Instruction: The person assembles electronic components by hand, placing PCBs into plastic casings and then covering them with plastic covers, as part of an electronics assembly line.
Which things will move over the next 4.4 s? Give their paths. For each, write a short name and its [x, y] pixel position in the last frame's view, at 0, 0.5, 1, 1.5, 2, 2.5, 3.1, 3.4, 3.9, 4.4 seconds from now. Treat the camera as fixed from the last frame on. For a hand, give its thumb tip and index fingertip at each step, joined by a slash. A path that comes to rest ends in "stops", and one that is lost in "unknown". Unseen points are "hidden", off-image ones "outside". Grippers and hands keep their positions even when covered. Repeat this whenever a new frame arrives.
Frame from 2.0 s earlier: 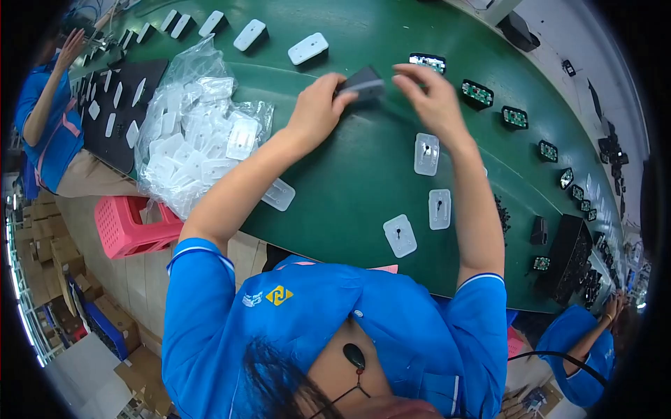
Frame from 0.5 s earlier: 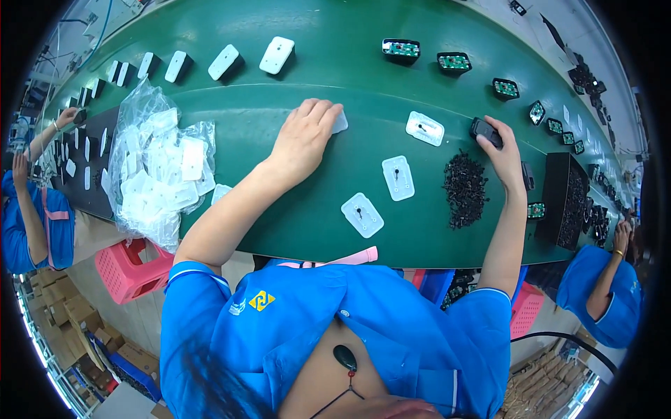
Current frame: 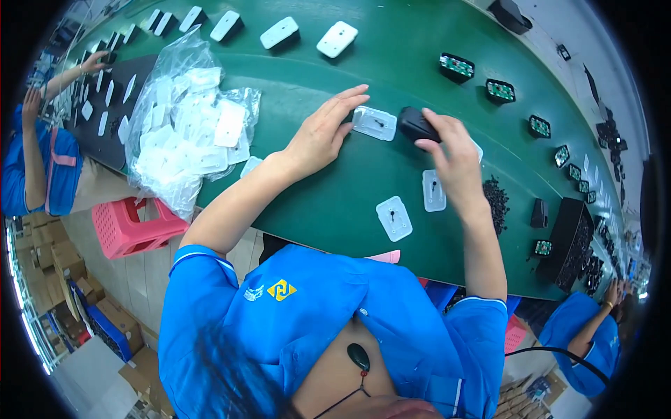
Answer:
black casing with circuit board: [417, 125] [366, 122] [373, 123] [398, 91] [398, 57] [371, 53] stops
white plastic cover: [374, 123] [382, 115] [391, 107] [399, 100] [396, 50] [368, 46] stops
black casing with circuit board: [456, 67] [456, 67] [456, 67] [456, 67] [456, 67] [436, 59] [404, 113] stops
white plastic cover: [394, 218] [394, 218] [394, 218] [394, 218] [394, 218] [394, 218] [352, 174] [348, 158] [357, 135] [364, 126]
left hand: [348, 126]/[369, 99] [337, 132]/[363, 110] [354, 134]/[371, 108] [391, 94]/[385, 93] [385, 49]/[375, 53] [424, 216]/[435, 197] [350, 181]/[358, 162] [350, 178]/[350, 152] [355, 146]/[360, 127] [358, 141]/[358, 115]
right hand: [423, 141]/[429, 112] [383, 133]/[377, 109] [386, 125]/[380, 104] [399, 98]/[403, 79] [466, 152]/[472, 137] [439, 70]/[441, 49] [419, 98]/[416, 92] [415, 119]/[417, 92] [420, 115]/[422, 95] [420, 115]/[419, 93]

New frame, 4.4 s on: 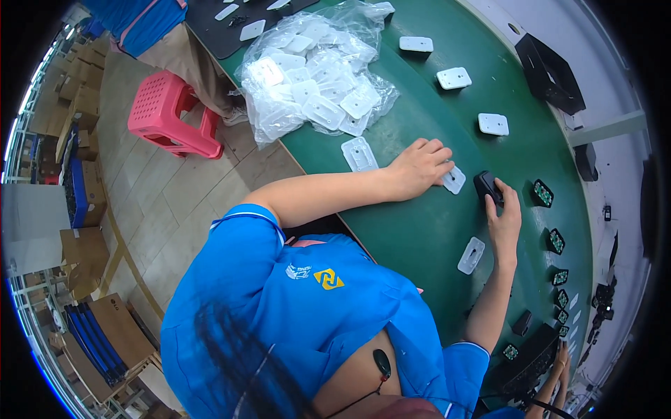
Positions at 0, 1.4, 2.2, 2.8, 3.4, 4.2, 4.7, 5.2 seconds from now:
black casing with circuit board: [488, 188] [448, 172] [505, 182] [511, 163] [516, 155] stops
white plastic cover: [451, 177] hidden [507, 191] [521, 162] [527, 152] stops
black casing with circuit board: [541, 194] [541, 194] [541, 194] [541, 180] [535, 219] [468, 212] stops
white plastic cover: [472, 256] [472, 256] [472, 256] [472, 256] [471, 228] hidden hidden hidden
left hand: [436, 185]/[450, 166] [419, 166]/[445, 163] [490, 182]/[489, 174] [502, 152]/[499, 129] [441, 254]/[464, 243] [435, 195]/[465, 188] [423, 202]/[456, 204] [423, 193]/[455, 202]
right hand: [490, 196]/[499, 180] [451, 192]/[453, 171] [502, 176]/[500, 171] [531, 183]/[545, 171] [530, 219]/[538, 212] [461, 229]/[473, 207] stops

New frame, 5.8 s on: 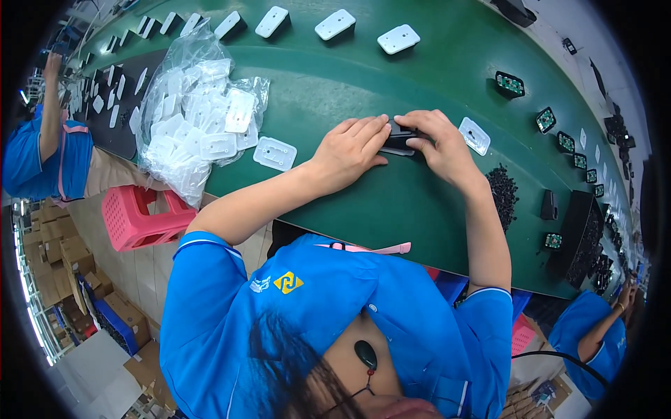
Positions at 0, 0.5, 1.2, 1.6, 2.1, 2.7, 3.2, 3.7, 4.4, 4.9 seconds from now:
black casing with circuit board: [399, 137] [394, 140] [403, 138] [439, 114] [437, 73] [432, 73] [436, 105] [408, 132] [406, 199] [441, 218]
white plastic cover: [397, 151] [390, 152] [425, 120] [442, 104] [434, 66] [429, 66] [437, 92] [444, 165] stops
left hand: [378, 162]/[390, 129] [360, 141]/[384, 129] [379, 150]/[387, 123] [431, 100]/[424, 97] [425, 62]/[415, 58] [425, 84]/[415, 56] [436, 110]/[425, 82] [397, 147]/[397, 101] [401, 210]/[421, 180] [459, 159]/[472, 142]
right hand: [413, 141]/[402, 121] [411, 148]/[402, 124] [408, 138]/[399, 116] [449, 112]/[462, 90] [501, 103]/[511, 87] [462, 78]/[466, 54] [452, 112]/[450, 97] [453, 154]/[461, 145] [466, 166]/[468, 162] [493, 173]/[495, 171]

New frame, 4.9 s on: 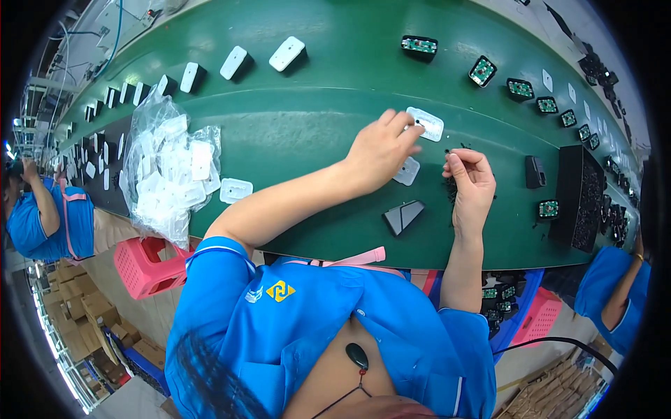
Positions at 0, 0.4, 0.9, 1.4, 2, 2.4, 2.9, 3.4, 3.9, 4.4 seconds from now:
white plastic cover: [425, 124] [425, 125] [376, 117] [364, 109] [341, 123] [340, 121] [324, 125] [321, 128] [311, 126] hidden
black casing with circuit board: [418, 47] [418, 47] [418, 47] [418, 47] [418, 47] [399, 43] [395, 50] [397, 45] [303, 103] [299, 129]
left hand: [414, 151]/[421, 130] [416, 130]/[421, 110] [364, 122]/[389, 107] [344, 122]/[351, 93] [355, 142]/[340, 94] [333, 140]/[345, 97] [319, 143]/[328, 105] [318, 141]/[323, 105] [288, 129]/[282, 94] [301, 147]/[315, 117]
right hand: [452, 156]/[455, 152] [454, 152]/[455, 150] [457, 128]/[460, 122] [391, 122]/[379, 93] [394, 53]/[403, 26] [400, 61]/[408, 36] [399, 46]/[412, 53] [405, 32]/[417, 26] [348, 114]/[334, 86] [341, 136]/[322, 110]

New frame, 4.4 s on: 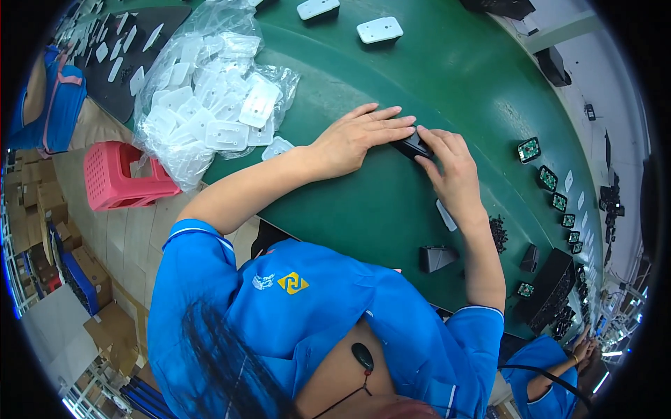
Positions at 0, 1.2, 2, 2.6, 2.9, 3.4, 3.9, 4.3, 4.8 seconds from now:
white plastic cover: [447, 215] [447, 215] [377, 206] [315, 199] [341, 187] [365, 196] [387, 192] [366, 179] [346, 169]
white plastic cover: hidden [448, 75] [429, 60] stops
black casing with circuit board: [411, 144] [448, 82] [424, 67] stops
small black plastic pin: hidden hidden hidden hidden hidden hidden [431, 207] [400, 199] [350, 186]
left hand: [376, 145]/[412, 130] [437, 74]/[423, 68] [426, 205]/[443, 186] [314, 200]/[315, 183] [336, 187]/[332, 179] [366, 194]/[373, 194] [386, 211]/[398, 197] [374, 205]/[393, 187] [348, 190]/[345, 182]
right hand: [421, 159]/[422, 128] [485, 198]/[491, 189] [478, 223]/[480, 214] [430, 225]/[434, 214] [499, 214]/[509, 210] [498, 218]/[503, 221] [436, 199]/[439, 204] [386, 185]/[383, 192] [360, 183]/[363, 182]

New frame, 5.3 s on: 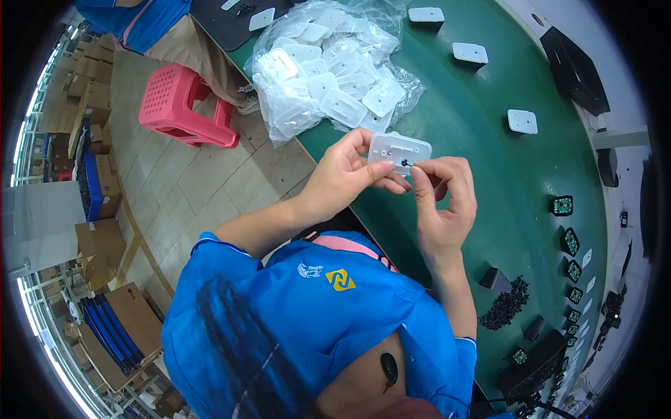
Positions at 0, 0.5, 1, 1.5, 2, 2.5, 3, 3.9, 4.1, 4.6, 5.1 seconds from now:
white plastic cover: [399, 154] [417, 164] [413, 164] [429, 169] [442, 174] [435, 182] [451, 193] [479, 179] [481, 177] [480, 188] hidden
black casing with circuit board: [562, 205] [562, 205] [562, 205] [562, 205] [562, 205] [562, 205] [562, 205] [549, 186] [517, 215] [506, 199] [485, 188]
small black plastic pin: [407, 163] [408, 169] [414, 172] [420, 176] [431, 180] [432, 184] [445, 190] hidden hidden hidden hidden
left hand: [389, 162]/[393, 139] [399, 173]/[402, 168] [397, 164]/[396, 163] [410, 178]/[417, 171] [423, 189]/[426, 182] [423, 183]/[418, 181] [438, 193]/[443, 186] [480, 186]/[484, 160] [463, 195]/[481, 171] [459, 175]/[485, 165] [452, 177]/[482, 177]
right hand: [413, 172]/[420, 169] [411, 175]/[422, 182] [413, 177]/[422, 178] [419, 179]/[429, 186] [432, 184]/[440, 189] [453, 190]/[470, 181] [448, 199]/[457, 199] [543, 185]/[553, 174] [513, 214]/[516, 201] [500, 217]/[514, 194] [483, 206]/[493, 180]

